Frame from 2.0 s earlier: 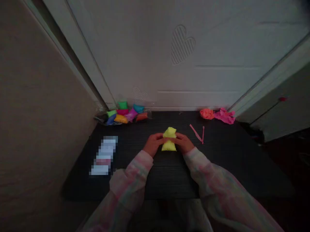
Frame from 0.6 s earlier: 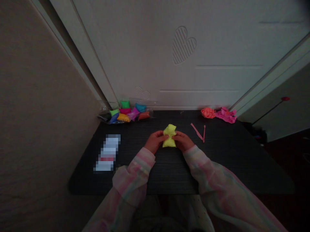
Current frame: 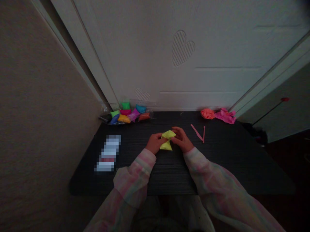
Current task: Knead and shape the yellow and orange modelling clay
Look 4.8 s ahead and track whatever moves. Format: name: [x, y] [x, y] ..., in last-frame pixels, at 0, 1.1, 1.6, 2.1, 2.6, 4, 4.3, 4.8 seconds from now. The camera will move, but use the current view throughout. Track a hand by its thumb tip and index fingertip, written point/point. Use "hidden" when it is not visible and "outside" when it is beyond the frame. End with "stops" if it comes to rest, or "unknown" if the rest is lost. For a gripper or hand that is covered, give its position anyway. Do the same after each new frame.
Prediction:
yellow modelling clay packet: [167, 140] [171, 141] [167, 140] [168, 136] [169, 138] [168, 132] [168, 133] [171, 137]
left hand: [169, 140]/[169, 139] [168, 144]/[170, 141] [164, 136]/[165, 137] [167, 139]/[166, 132] [171, 145]/[167, 132] [170, 137]/[167, 133] [170, 138]/[168, 134] [172, 141]/[170, 135]
right hand: [171, 140]/[172, 130] [175, 136]/[176, 133] [171, 147]/[170, 136] [171, 140]/[172, 133] [170, 142]/[170, 133] [172, 141]/[172, 133] [179, 131]/[174, 133] [174, 140]/[174, 136]

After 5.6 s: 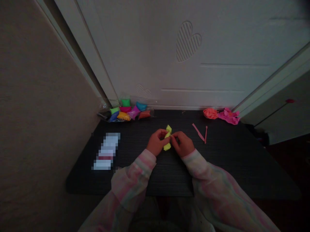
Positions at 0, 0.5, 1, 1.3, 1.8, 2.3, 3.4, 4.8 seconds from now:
left hand: [171, 138]/[168, 135] [168, 136]/[167, 133] [169, 136]/[169, 135] [169, 137]/[168, 136] [167, 137]/[168, 131] [168, 137]/[169, 131] [173, 140]/[171, 131] [166, 132]/[168, 130]
right hand: [172, 139]/[170, 138] [171, 140]/[167, 137] [171, 138]/[169, 137] [171, 138]/[170, 138] [170, 138]/[169, 138] [171, 137]/[171, 136] [175, 135]/[175, 135] [168, 139]/[169, 131]

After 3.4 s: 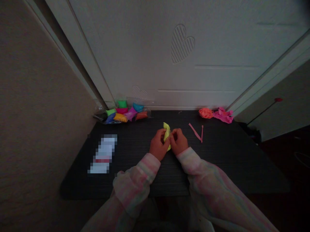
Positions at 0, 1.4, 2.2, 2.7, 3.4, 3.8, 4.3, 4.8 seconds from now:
left hand: [170, 140]/[168, 131] [163, 133]/[165, 131] [167, 137]/[166, 133] [166, 135]/[163, 130] [165, 136]/[164, 131] [164, 137]/[163, 132] [164, 136]/[162, 134] [161, 136]/[160, 127]
right hand: [171, 136]/[171, 135] [165, 140]/[166, 132] [166, 139]/[164, 131] [167, 142]/[162, 131] [165, 139]/[165, 134] [167, 138]/[165, 137] [166, 139]/[162, 136] [166, 139]/[163, 138]

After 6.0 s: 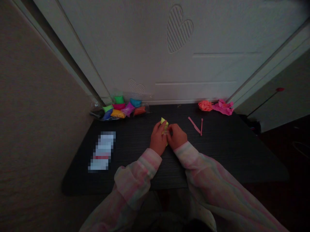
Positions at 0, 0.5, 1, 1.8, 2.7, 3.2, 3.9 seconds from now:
yellow modelling clay packet: [165, 128] [167, 130] [165, 128] [163, 128] [163, 129] [164, 127] [170, 123]
left hand: [164, 133]/[167, 122] [169, 131]/[163, 121] [164, 129]/[165, 126] [160, 129]/[156, 132] [159, 129]/[157, 132] [157, 129]/[156, 131] [138, 120]/[140, 130]
right hand: [167, 131]/[167, 131] [172, 129]/[170, 128] [172, 127]/[172, 117] [167, 129]/[169, 124] [166, 131]/[168, 125] [170, 126]/[171, 123] [175, 124]/[178, 120]

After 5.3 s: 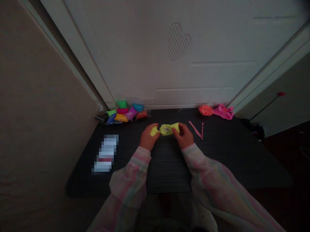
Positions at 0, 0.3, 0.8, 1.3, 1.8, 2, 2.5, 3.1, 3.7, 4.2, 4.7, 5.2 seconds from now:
yellow modelling clay packet: [169, 130] [170, 130] [171, 133] [171, 134] [171, 136] [172, 136] [171, 135] [172, 135] [172, 135] [172, 136] [170, 134] [163, 140]
lump of yellow clay: [154, 131] [156, 135] [158, 137] [159, 138] [159, 139] [161, 140] [159, 137] [164, 141] [166, 141] [154, 135] [155, 137] hidden
left hand: [160, 133]/[159, 125] [162, 135]/[164, 130] [164, 137]/[167, 130] [166, 139]/[168, 130] [168, 143]/[168, 134] [169, 143]/[170, 139] [166, 137]/[168, 136] [172, 144]/[172, 141] [172, 142]/[173, 141] [158, 129]/[158, 130] [156, 127]/[158, 126] [154, 127]/[156, 132]
right hand: [173, 130]/[175, 125] [173, 129]/[176, 125] [175, 128]/[175, 128] [172, 129]/[174, 130] [172, 130]/[173, 131] [172, 130]/[174, 132] [171, 131]/[172, 132] [171, 130]/[173, 132] [171, 131]/[173, 133] [172, 132]/[175, 131] [172, 130]/[173, 128] [161, 144]/[162, 136]

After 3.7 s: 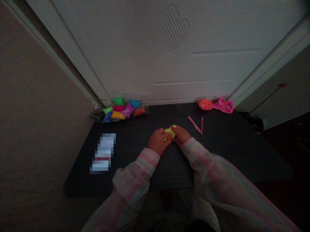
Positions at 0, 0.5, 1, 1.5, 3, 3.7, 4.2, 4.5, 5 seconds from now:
yellow modelling clay packet: [170, 131] [171, 132] [169, 130] [161, 136] [173, 125] [174, 127] [177, 124] [170, 128] [154, 131]
lump of yellow clay: [165, 138] [152, 132] [154, 134] hidden [149, 124] [158, 132] [165, 133] [162, 134] [166, 131]
left hand: [171, 138]/[172, 137] [156, 126]/[156, 126] [154, 124]/[156, 122] [152, 123]/[154, 128] [146, 123]/[146, 118] [159, 136]/[159, 123] [168, 137]/[165, 127] [171, 138]/[166, 121] [157, 131]/[155, 125]
right hand: [170, 127]/[172, 129] [171, 128]/[174, 127] [171, 126]/[172, 124] [160, 141]/[161, 133] [174, 124]/[177, 124] [175, 125]/[179, 121] [180, 121]/[180, 120] [174, 124]/[172, 123] [170, 132]/[167, 129]

